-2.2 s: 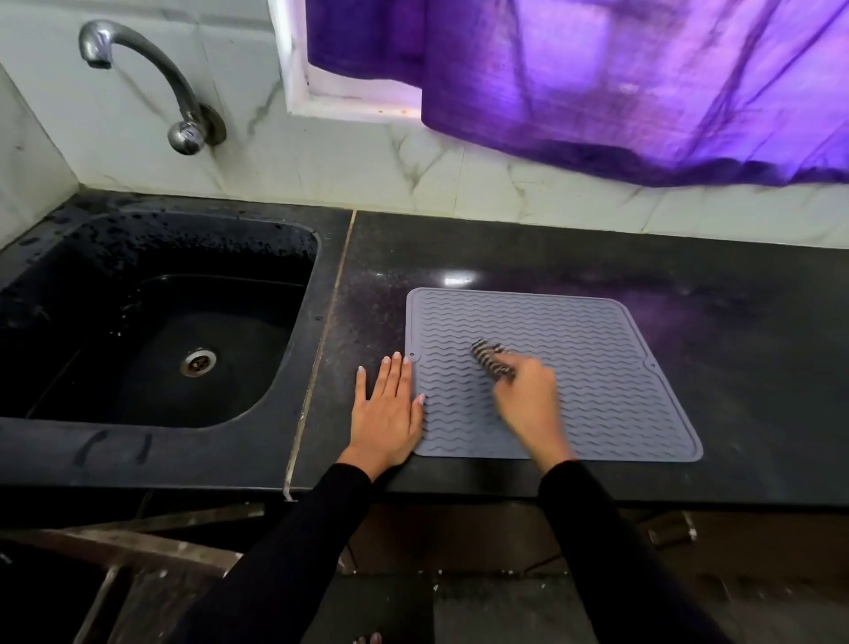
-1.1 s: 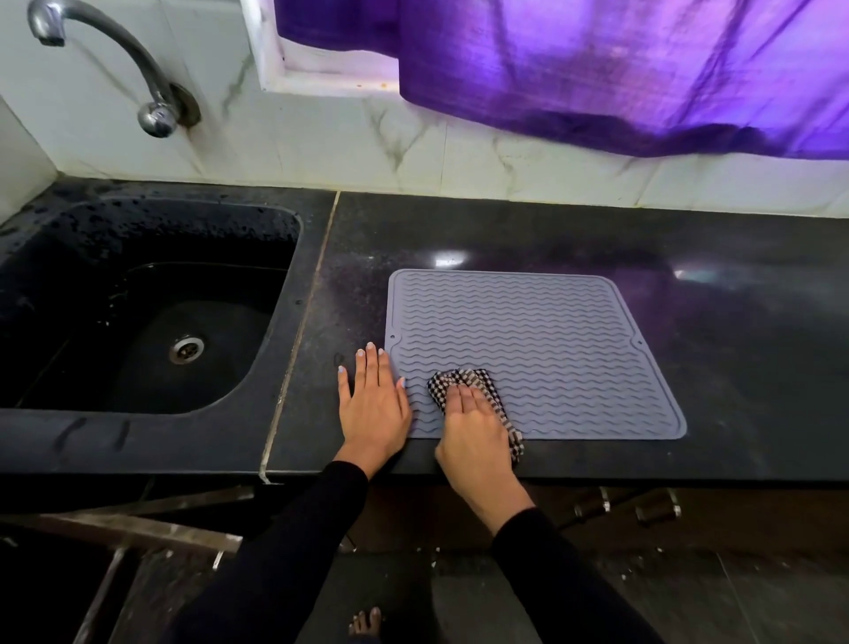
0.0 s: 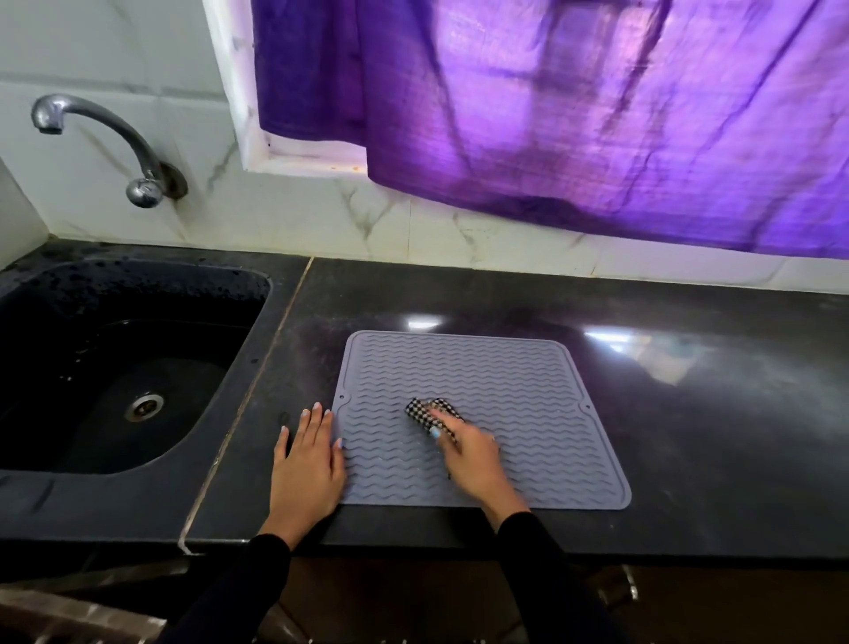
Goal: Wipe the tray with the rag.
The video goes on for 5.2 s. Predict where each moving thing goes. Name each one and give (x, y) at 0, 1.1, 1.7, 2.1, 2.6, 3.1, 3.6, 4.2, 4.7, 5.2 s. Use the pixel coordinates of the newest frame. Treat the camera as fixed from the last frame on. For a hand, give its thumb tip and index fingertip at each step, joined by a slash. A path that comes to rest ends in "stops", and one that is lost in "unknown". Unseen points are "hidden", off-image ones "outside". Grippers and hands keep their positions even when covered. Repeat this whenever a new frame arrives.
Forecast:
black-and-white checkered rag: (435, 417) (514, 376) (481, 395) (453, 370) (470, 351) (423, 352) (422, 352) (431, 358) (448, 351) (515, 373)
left hand: (340, 440)/(327, 409) (345, 382)/(338, 358) (344, 381)/(338, 357) (343, 381)/(338, 357) (342, 381)/(338, 355) (344, 381)/(340, 357) (346, 387)/(339, 373) (347, 382)/(337, 357) stops
right hand: (435, 426)/(430, 405) (511, 374)/(505, 370) (474, 380)/(471, 383) (434, 383)/(439, 357) (469, 338)/(461, 335) (387, 350)/(423, 345) (400, 356)/(416, 361) (385, 373)/(417, 367) (449, 337)/(445, 341) (515, 390)/(505, 361)

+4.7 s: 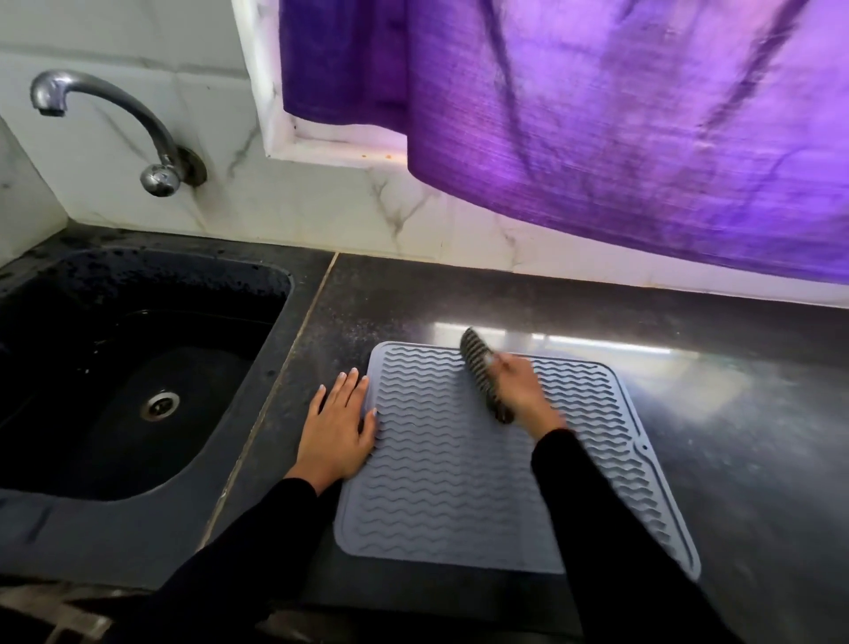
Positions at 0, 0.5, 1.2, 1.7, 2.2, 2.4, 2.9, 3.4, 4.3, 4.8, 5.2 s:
black-and-white checkered rag: (484, 373) (561, 403) (599, 442) (645, 437) (528, 478) (553, 472) (542, 485) (645, 462) (627, 468) (585, 447) (524, 486)
left hand: (373, 408)/(363, 373) (374, 410)/(363, 376) (374, 411)/(362, 376) (374, 410)/(361, 377) (374, 412)/(361, 377) (374, 412)/(360, 376) (374, 414)/(361, 377) (495, 472)/(510, 453) (533, 485)/(528, 461) (352, 395)/(355, 377) (335, 419)/(320, 382)
right hand: (487, 357)/(481, 360) (561, 424)/(550, 388) (596, 467)/(587, 430) (648, 437)/(642, 429) (540, 511)/(517, 468) (561, 483)/(539, 465) (545, 533)/(538, 497) (647, 478)/(640, 451) (633, 478)/(628, 455) (602, 485)/(589, 438) (509, 528)/(505, 517)

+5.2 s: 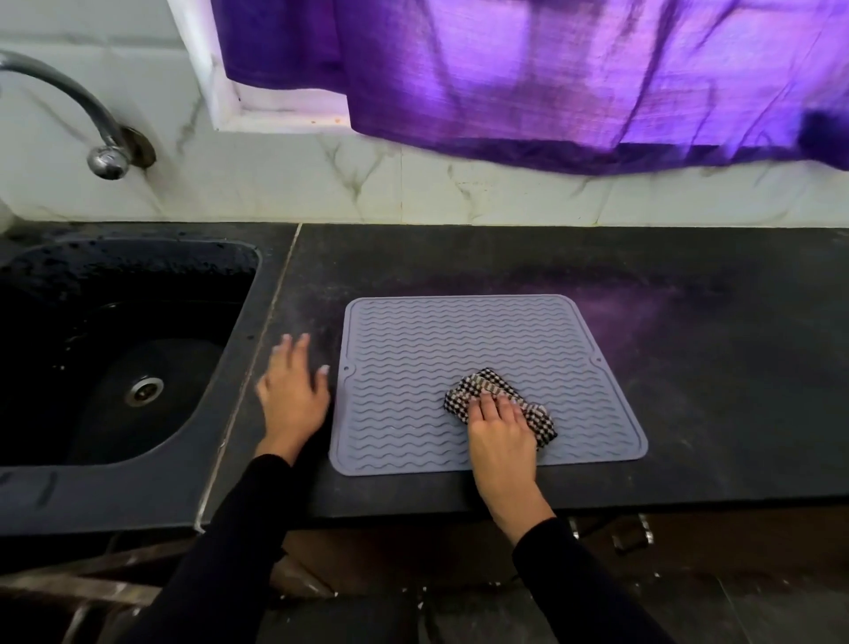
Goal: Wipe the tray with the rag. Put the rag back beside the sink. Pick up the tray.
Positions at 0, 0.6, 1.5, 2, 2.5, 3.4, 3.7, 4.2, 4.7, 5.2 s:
black-and-white checkered rag: (496, 401) (474, 404) (502, 412) (567, 373) (559, 403) (43, 282) (7, 245) (26, 226) (34, 234) (34, 234)
left hand: (319, 368)/(300, 336) (337, 383)/(332, 357) (339, 388)/(331, 360) (338, 387)/(330, 360) (340, 386)/(331, 358) (11, 277)/(33, 280) (10, 258)/(9, 248) (18, 238)/outside outside (123, 227)/(126, 227)
right hand: (485, 436)/(483, 432) (496, 434)/(480, 386) (513, 440)/(494, 387) (567, 385)/(563, 364) (564, 429)/(554, 382) (74, 264)/(64, 273) (17, 238)/(13, 240) (46, 231)/(62, 222) (45, 217)/(56, 204) (226, 223)/(224, 215)

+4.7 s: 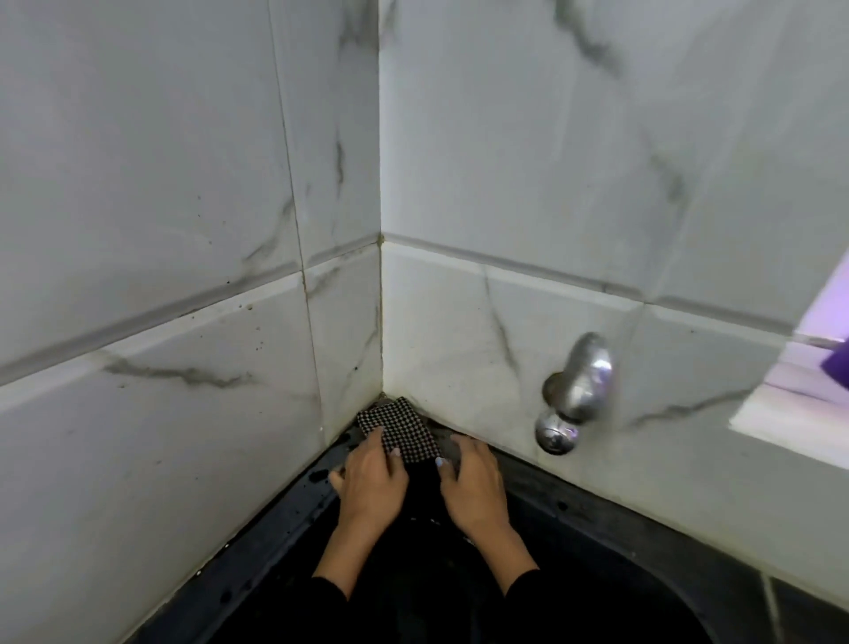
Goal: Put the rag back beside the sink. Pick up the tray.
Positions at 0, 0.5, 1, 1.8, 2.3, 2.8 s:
left hand: (392, 445)/(377, 419) outside unknown
right hand: (441, 457)/(450, 434) outside unknown

